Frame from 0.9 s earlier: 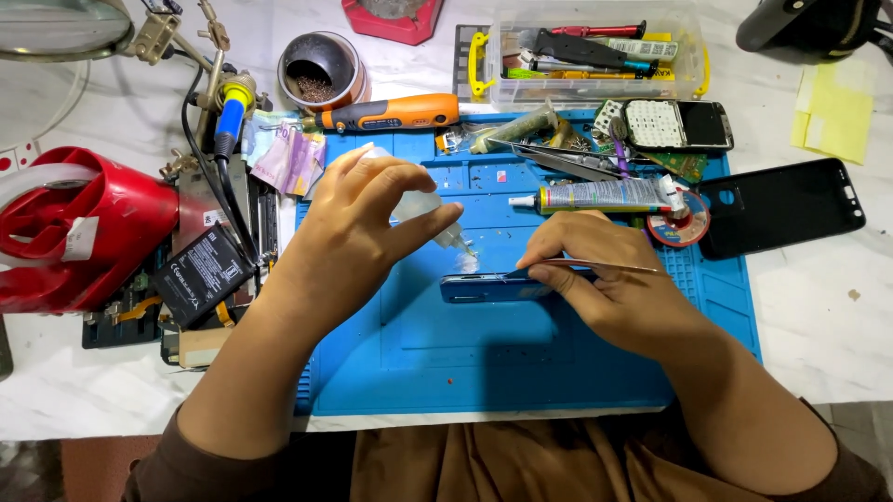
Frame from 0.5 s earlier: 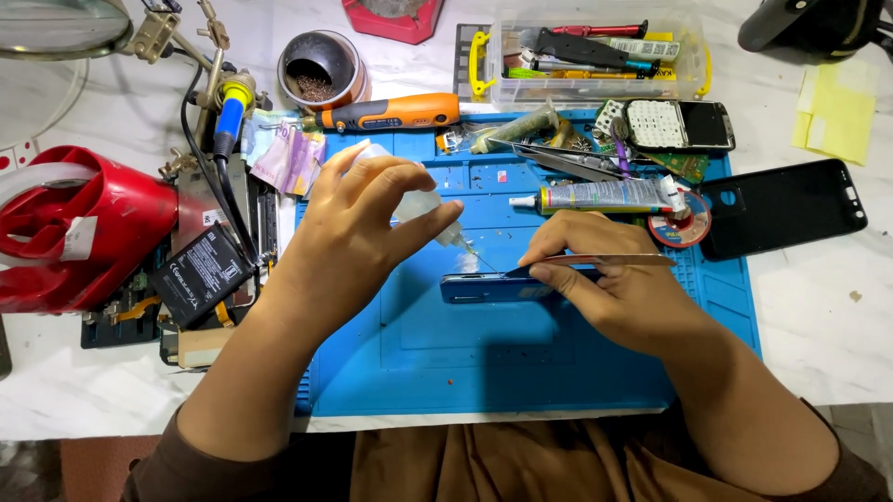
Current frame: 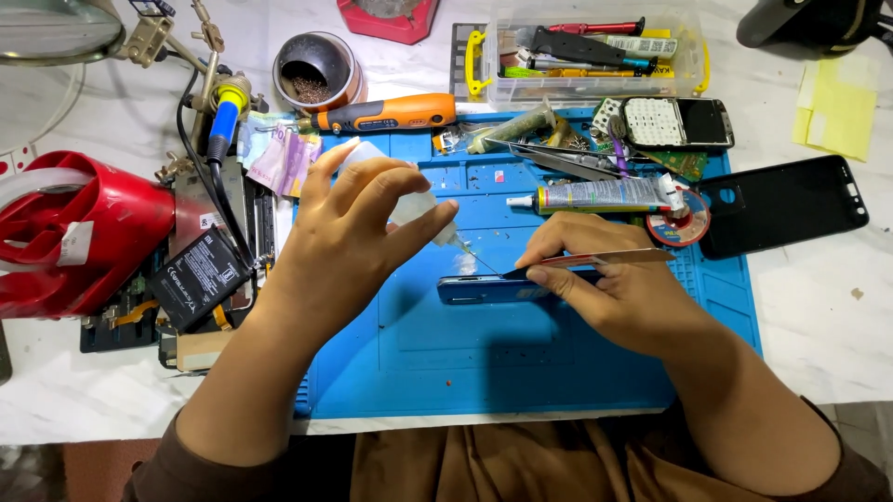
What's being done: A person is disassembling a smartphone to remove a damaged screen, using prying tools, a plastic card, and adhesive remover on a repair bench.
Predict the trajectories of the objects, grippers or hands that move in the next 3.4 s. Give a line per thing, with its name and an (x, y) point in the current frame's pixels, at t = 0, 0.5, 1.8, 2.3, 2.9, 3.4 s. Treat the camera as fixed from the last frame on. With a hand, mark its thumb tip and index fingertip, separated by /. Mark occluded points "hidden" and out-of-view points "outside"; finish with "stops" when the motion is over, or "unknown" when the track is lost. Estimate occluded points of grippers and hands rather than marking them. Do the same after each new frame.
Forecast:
clear plastic squeeze bottle: (406, 201) (408, 204) (428, 52) (421, 55) stops
blue smartphone: (505, 289) (506, 289) (546, 328) (527, 322) (530, 230) (482, 246)
flat metal prying tool: (600, 258) (601, 257) (616, 288) (580, 329) (643, 221) (629, 234)
left hand: (420, 209)/(454, 203) (405, 203)/(454, 210) (446, 68)/(420, 16) (465, 119)/(431, 31) (478, 225)/(485, 178) (451, 204)/(463, 195)
right hand: (530, 264)/(526, 273) (531, 265)/(527, 274) (564, 298)/(563, 304) (555, 339)/(553, 336) (575, 235)/(565, 228) (569, 236)/(577, 221)

